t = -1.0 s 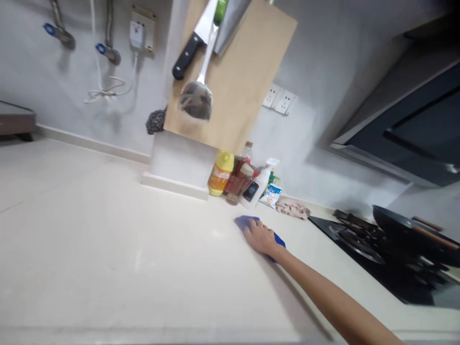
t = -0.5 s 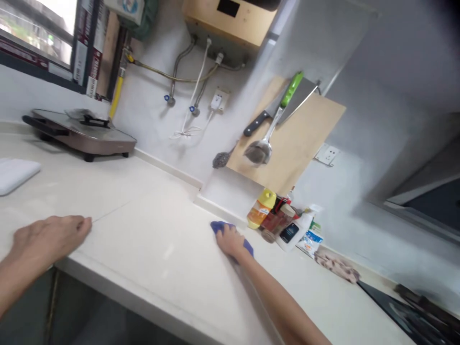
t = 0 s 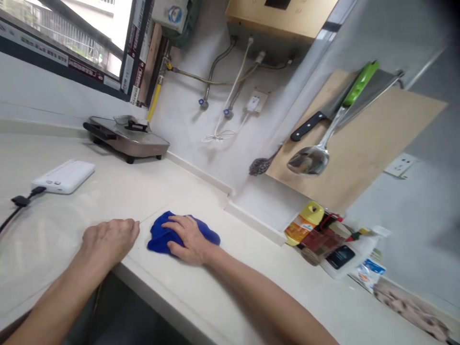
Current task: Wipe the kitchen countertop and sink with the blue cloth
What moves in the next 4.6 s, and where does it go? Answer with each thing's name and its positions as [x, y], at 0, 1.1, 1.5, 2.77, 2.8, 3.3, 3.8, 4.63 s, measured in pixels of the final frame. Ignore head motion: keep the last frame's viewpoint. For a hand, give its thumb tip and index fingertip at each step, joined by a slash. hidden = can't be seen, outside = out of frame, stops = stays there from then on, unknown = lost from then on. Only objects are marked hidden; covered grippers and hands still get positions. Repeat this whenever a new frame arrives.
blue cleaning cloth: [180, 234] [213, 196] [211, 228] [429, 289] [450, 302] outside [456, 154] [250, 269]
left hand: [137, 223]/[127, 234] [144, 234]/[128, 246] [141, 226]/[132, 240] [431, 100]/[365, 126] [451, 93]/[375, 120] [335, 268]/[294, 256] [407, 126]/outside [238, 248]/[219, 238]
right hand: [166, 248]/[162, 227] [202, 194]/[207, 190] [197, 235]/[198, 216] outside/[427, 221] outside/[439, 226] [353, 246]/[362, 264] outside unknown

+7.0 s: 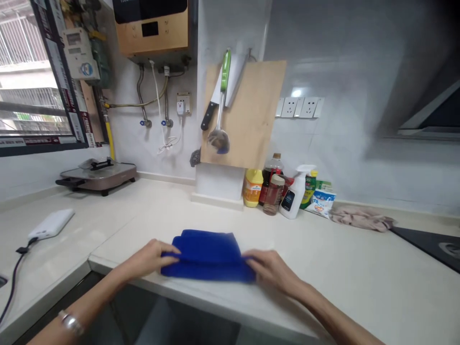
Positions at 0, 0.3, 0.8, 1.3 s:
blue cleaning cloth: [208, 256] [201, 247] [252, 258] [240, 258]
left hand: [179, 261]/[185, 261] [167, 228]/[164, 220] [152, 245]/[149, 234] [153, 246]/[150, 235]
right hand: [248, 260]/[239, 259] [203, 245]/[196, 230] [235, 259]/[230, 241] [233, 260]/[221, 245]

